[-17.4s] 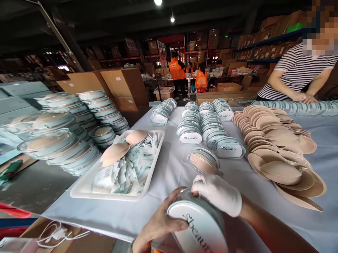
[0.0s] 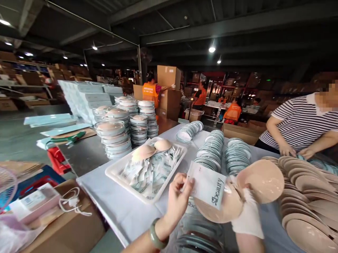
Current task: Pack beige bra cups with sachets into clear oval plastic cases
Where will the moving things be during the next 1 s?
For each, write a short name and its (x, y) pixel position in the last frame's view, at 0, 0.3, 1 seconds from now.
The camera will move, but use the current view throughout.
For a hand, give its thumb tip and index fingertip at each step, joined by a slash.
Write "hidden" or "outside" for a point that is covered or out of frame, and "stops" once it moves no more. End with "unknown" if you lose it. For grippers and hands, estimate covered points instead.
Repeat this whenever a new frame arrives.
left hand: (197, 180)/(189, 190) (197, 182)/(187, 180) (195, 198)/(191, 187)

